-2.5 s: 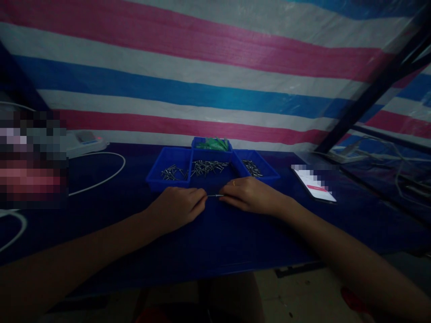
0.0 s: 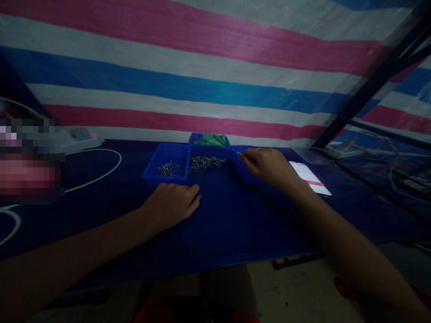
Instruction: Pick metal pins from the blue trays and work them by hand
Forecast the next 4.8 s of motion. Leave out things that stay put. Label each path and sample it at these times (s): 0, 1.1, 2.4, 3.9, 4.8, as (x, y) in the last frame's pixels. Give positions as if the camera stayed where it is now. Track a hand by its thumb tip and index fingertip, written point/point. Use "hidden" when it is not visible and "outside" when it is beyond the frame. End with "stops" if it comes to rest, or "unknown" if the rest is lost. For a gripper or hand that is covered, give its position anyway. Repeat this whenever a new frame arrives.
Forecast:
left hand: (200, 196)/(192, 198) (199, 197)/(195, 197) (199, 197)/(194, 196) (204, 198)/(200, 199) (205, 202)/(201, 205)
right hand: (242, 158)/(246, 163) (207, 192)/(203, 173) (216, 179)/(213, 178) (218, 199)/(214, 198) (218, 204)/(213, 202)

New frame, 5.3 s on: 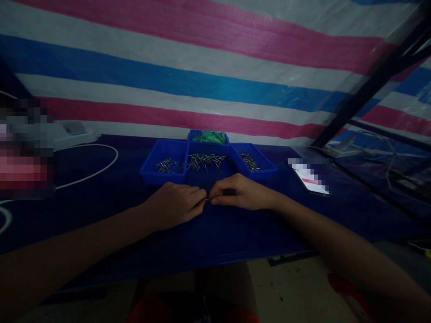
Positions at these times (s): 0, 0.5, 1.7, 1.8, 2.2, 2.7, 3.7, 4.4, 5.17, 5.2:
left hand: (202, 202)/(196, 205) (204, 200)/(202, 199) (205, 201)/(203, 202) (206, 202)/(203, 202) (206, 197)/(204, 194) (206, 198)/(207, 194) (202, 196)/(204, 193) (176, 159)/(174, 154) (203, 201)/(199, 196) (204, 202)/(199, 197)
right hand: (214, 204)/(211, 203) (216, 202)/(213, 203) (215, 204)/(215, 206) (215, 208)/(215, 206) (218, 195)/(216, 197) (215, 199)/(216, 202) (217, 199)/(219, 199) (216, 186)/(215, 178) (218, 195)/(214, 195) (217, 196)/(214, 197)

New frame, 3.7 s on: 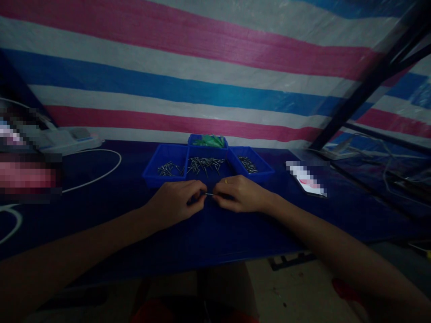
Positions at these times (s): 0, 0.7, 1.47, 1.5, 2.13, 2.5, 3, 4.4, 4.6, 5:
left hand: (202, 198)/(204, 195) (178, 163)/(176, 157) (203, 203)/(199, 198) (204, 204)/(200, 199) (202, 197)/(202, 191) (201, 197)/(204, 193) (202, 200)/(203, 198) (205, 202)/(200, 204) (202, 200)/(197, 203) (199, 196)/(195, 200)
right hand: (216, 200)/(218, 201) (216, 189)/(215, 181) (217, 197)/(214, 197) (217, 198)/(213, 199) (218, 199)/(220, 200) (217, 200)/(220, 201) (218, 200)/(221, 201) (213, 204)/(216, 203) (215, 198)/(218, 198) (219, 193)/(220, 194)

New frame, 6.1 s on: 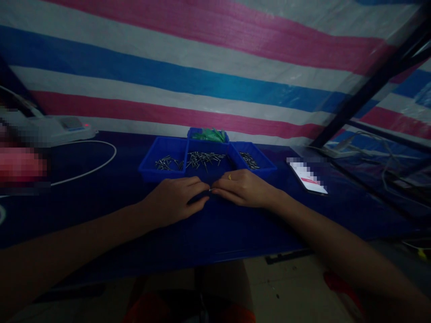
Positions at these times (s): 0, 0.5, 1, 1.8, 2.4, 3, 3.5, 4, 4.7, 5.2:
small metal pin: (209, 189) (210, 189) (210, 198) (207, 190) (208, 186) stops
left hand: (206, 197)/(208, 191) (206, 192)/(207, 189) (203, 202)/(208, 199) (201, 193)/(198, 193) (200, 189)/(197, 189) (201, 191)/(202, 188) (200, 191)/(196, 191) (199, 191)/(195, 192) (199, 191)/(194, 193) (202, 191)/(200, 188)

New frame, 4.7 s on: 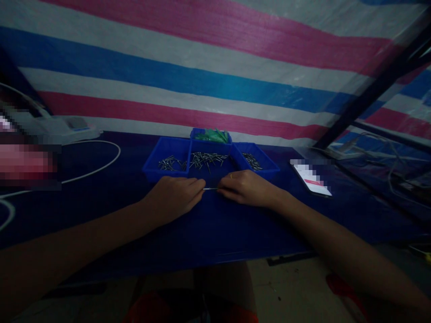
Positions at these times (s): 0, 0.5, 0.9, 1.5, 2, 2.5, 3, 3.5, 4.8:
left hand: (201, 191)/(196, 194) (205, 192)/(203, 189) (205, 194)/(206, 190) (202, 189)/(199, 188) (201, 190)/(198, 190) (198, 186)/(195, 186) (200, 190)/(195, 188) (200, 191)/(194, 192) (199, 191)/(193, 192)
right hand: (221, 192)/(222, 193) (219, 191)/(222, 193) (217, 194)/(221, 195) (221, 186)/(225, 188) (221, 191)/(220, 191) (221, 193)/(217, 192) (231, 173)/(227, 172) (251, 147)/(254, 155) (251, 148)/(253, 155)

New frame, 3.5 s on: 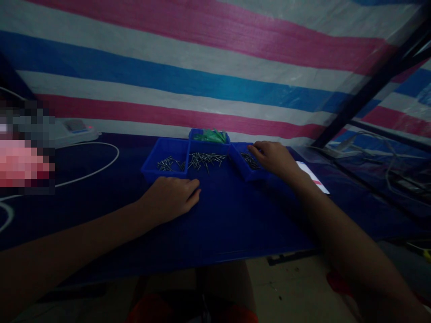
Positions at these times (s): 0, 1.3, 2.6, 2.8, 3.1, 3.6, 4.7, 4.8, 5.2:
small metal pin: hidden hidden hidden hidden (210, 180) (206, 193) (209, 192) stops
left hand: (198, 191)/(193, 192) (198, 192)/(192, 192) (198, 193)/(193, 195) (199, 193)/(192, 195) (198, 194)/(192, 196) (203, 196)/(200, 193) (202, 195)/(198, 196) (202, 197)/(200, 196) (202, 198)/(196, 202)
right hand: (249, 147)/(252, 154) (249, 148)/(252, 155) (212, 192)/(206, 176) (213, 191)/(208, 181) (219, 185)/(215, 179) (215, 194)/(214, 195) (217, 197)/(220, 199) stops

